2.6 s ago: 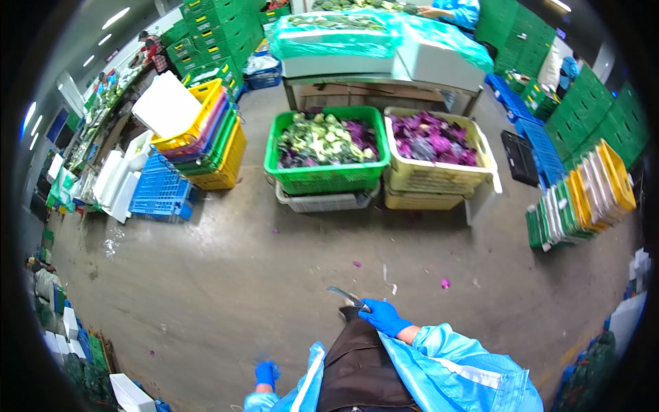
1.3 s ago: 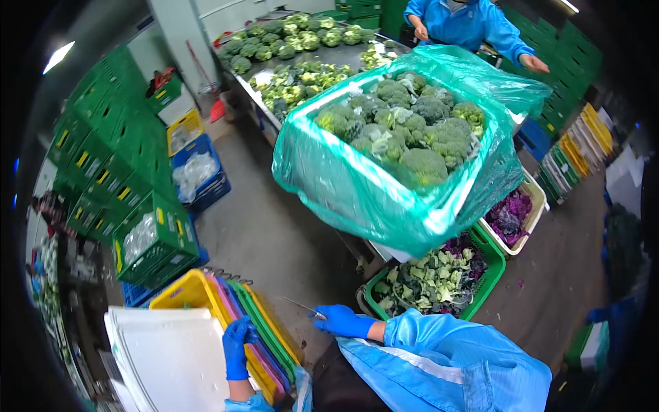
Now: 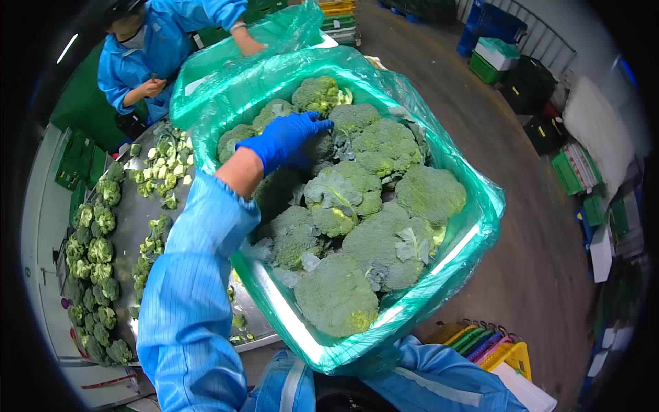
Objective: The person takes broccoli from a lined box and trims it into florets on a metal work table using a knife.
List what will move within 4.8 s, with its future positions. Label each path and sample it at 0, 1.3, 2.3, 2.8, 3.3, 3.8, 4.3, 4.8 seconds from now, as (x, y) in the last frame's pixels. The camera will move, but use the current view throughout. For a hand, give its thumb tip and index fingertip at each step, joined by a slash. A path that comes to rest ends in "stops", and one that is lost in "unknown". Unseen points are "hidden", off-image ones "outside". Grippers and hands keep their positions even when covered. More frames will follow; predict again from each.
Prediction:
curved trimming knife: hidden (191, 297) (252, 298) (252, 285) (231, 244) (194, 232) (219, 258) (203, 262)
broccoli head: (311, 150) (166, 288) (204, 300) (170, 295) (165, 309) (137, 344) (115, 324) (119, 327)
left hand: (306, 164)/(332, 123) (154, 293)/(168, 276) (190, 306)/(192, 283) (160, 293)/(172, 279) (165, 315)/(163, 304) (132, 350)/(133, 338) (111, 336)/(114, 330) (120, 243)/(120, 227)
right hand: (334, 343)/(331, 335) (202, 318)/(200, 308) (253, 300)/(260, 298) (249, 297)/(260, 295) (230, 263)/(232, 252) (200, 251)/(197, 236) (217, 269)/(221, 259) (199, 280)/(205, 268)

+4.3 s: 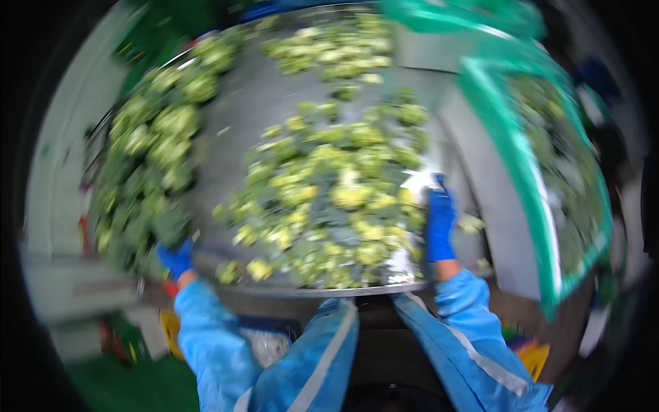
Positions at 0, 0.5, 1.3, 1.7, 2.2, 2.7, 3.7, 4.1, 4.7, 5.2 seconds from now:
curved trimming knife: (440, 181) (435, 180) (477, 246) (492, 244) (496, 227) (485, 211) (467, 217) (465, 223) (470, 245) (384, 242)
broccoli head: (173, 226) (187, 230) stops
broccoli head: (537, 146) (537, 146) (544, 147) (540, 110) (473, 129) (455, 186) (452, 197) (447, 199) (350, 200) (292, 219)
left hand: (159, 242)/(165, 232) (360, 104)/(361, 82) (553, 157)/(562, 139) (547, 117)/(547, 70) (466, 126)/(459, 116) (451, 202)/(442, 165) (451, 202)/(434, 184) (444, 203)/(433, 188) (314, 193)/(333, 182) (276, 220)/(279, 197)
right hand: (434, 193)/(436, 182) (427, 199)/(427, 186) (476, 267)/(473, 257) (489, 266)/(486, 253) (488, 249)/(481, 240) (480, 228)/(481, 222) (463, 232)/(466, 232) (462, 240)/(463, 240) (460, 252)/(459, 246) (404, 258)/(404, 262)

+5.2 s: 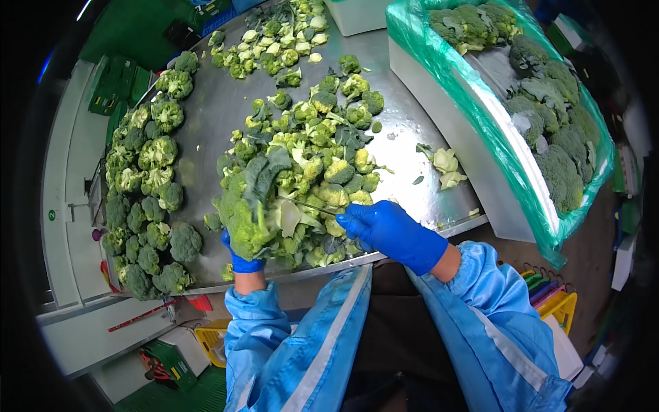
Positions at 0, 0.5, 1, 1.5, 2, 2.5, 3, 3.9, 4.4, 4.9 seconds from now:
curved trimming knife: (321, 210) (301, 190) (305, 196) (293, 200) (306, 196) (286, 174) (290, 196) (287, 143) (273, 170) (263, 203)
broccoli head: (257, 209) (264, 209) (265, 212) (259, 216) (275, 208) (243, 213) (247, 190) (255, 153) (224, 181) (214, 199)
left hand: (237, 213)/(239, 192) (234, 216)/(245, 199) (233, 222)/(248, 200) (222, 223)/(239, 203) (250, 212)/(250, 202) (214, 220)/(227, 201) (212, 202)/(227, 179) (224, 179)/(232, 156) (216, 209)/(222, 186) (206, 206)/(220, 181)
right hand: (341, 222)/(352, 226) (313, 202)/(329, 218) (318, 206)/(336, 207) (317, 208)/(341, 195) (319, 204)/(338, 192) (304, 178)/(324, 207) (314, 208)/(336, 207) (295, 176)/(296, 151) (279, 207)/(283, 192) (267, 233)/(274, 232)

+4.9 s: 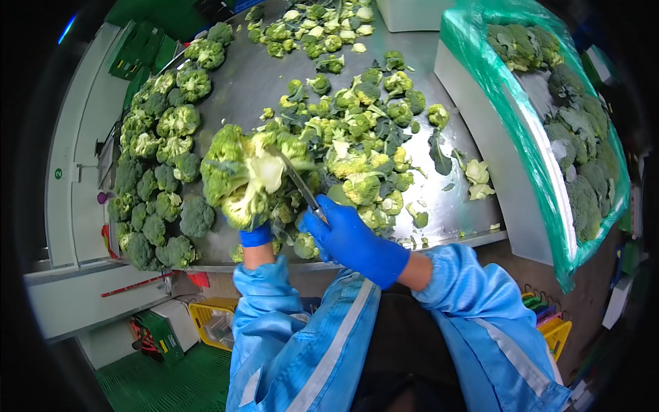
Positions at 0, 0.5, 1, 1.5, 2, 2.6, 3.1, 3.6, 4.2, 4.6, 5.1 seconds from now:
curved trimming knife: (302, 187) (322, 158) (329, 205) (453, 198) (475, 242) (484, 250) (498, 243) (457, 187) (459, 205) (464, 208) (411, 208)
broccoli head: (250, 175) (210, 196) (163, 221) (166, 230) stops
broccoli head: (559, 145) (559, 145) (559, 145) (559, 145) (554, 158) (576, 146) (529, 18) (445, 187) (443, 207) (414, 191) (196, 246)
left hand: (232, 182)/(250, 158) (201, 221)/(203, 198) (178, 226)/(163, 220) (307, 122)/(304, 101) (567, 170)/(559, 127) (581, 148)/(575, 112) outside (400, 164)/(413, 155) (408, 197)/(411, 186) (370, 186)/(366, 164) (185, 241)/(179, 242)
right hand: (303, 220)/(308, 220) (324, 186)/(314, 199) (329, 230)/(331, 228) (443, 222)/(438, 220) (470, 245)/(470, 239) (481, 255)/(479, 250) (491, 247)/(493, 236) (469, 218)/(478, 205) (465, 228)/(472, 223) (462, 208)/(467, 202) (409, 233)/(407, 233)

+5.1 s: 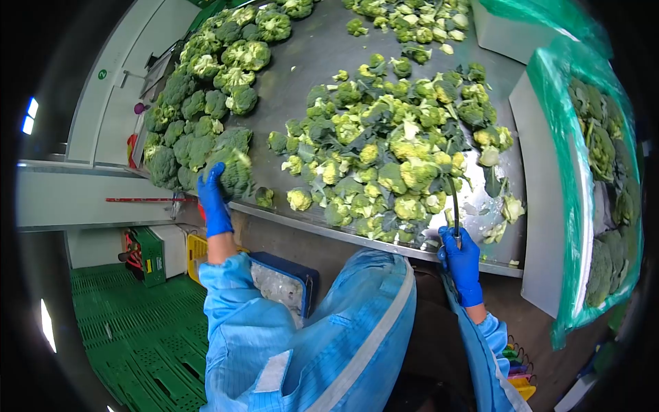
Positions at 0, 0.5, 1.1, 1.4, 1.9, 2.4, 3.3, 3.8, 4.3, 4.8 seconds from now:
curved trimming knife: (455, 211) (455, 228) (488, 250) (509, 267) (537, 244) (504, 199) (506, 211) (525, 230) (501, 236) (425, 184)
broccoli head: (231, 173) (219, 180) hidden hidden hidden (221, 184) stops
leafy broccoli head: (599, 149) (599, 149) (599, 149) (596, 156) (537, 117) (489, 176) (495, 191) (481, 167) (422, 149) (370, 153)
left hand: (220, 166)/(211, 166) (226, 192)/(209, 182) (609, 157)/(639, 153) (596, 158)/(611, 159) (518, 99)/(520, 96) (488, 193)/(476, 156) (498, 208)/(485, 178) (456, 173)/(461, 167) (388, 162)/(388, 158) (374, 182)/(355, 125)
right hand: (445, 234)/(443, 233) (444, 234)/(446, 227) (482, 271)/(483, 267) (503, 281)/(502, 276) (526, 266)/(532, 256) (501, 227)/(497, 232) (501, 229)/(500, 223) (524, 244)/(506, 249) (503, 238)/(491, 241) (440, 205)/(438, 225)

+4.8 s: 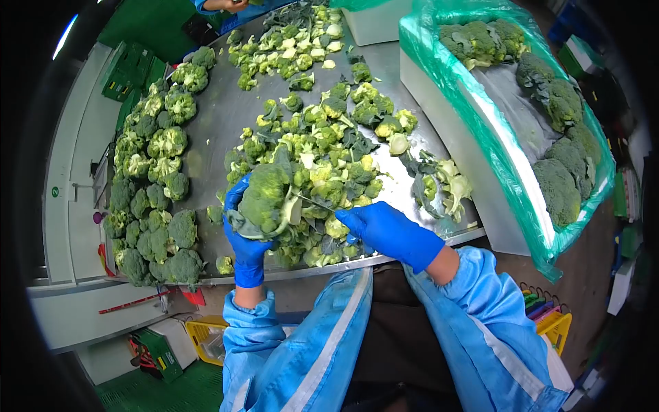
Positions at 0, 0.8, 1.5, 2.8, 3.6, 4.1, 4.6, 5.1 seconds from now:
curved trimming knife: (320, 205) (257, 218) (258, 210) (308, 254) (410, 223) (435, 222) (448, 223) (476, 231)
leafy broccoli head: (267, 200) (239, 224) (163, 251) hidden hidden hidden hidden hidden
broccoli head: (461, 41) (461, 41) (461, 41) (461, 41) (461, 41) (467, 47) (463, 49) (434, 36)
left hand: (276, 223)/(245, 183) (231, 226)/(226, 212) (165, 252)/(155, 248) (158, 249)/(140, 246) (470, 62)/(470, 23) (463, 48)/(454, 22) (472, 57)/(460, 32) (392, 28)/(397, 18)
right hand: (337, 217)/(353, 234) (278, 225)/(298, 215) (264, 233)/(273, 231) (296, 259)/(304, 257) (411, 247)/(416, 244) (439, 244)/(442, 244) (452, 244)/(454, 245) (469, 238)/(468, 228)

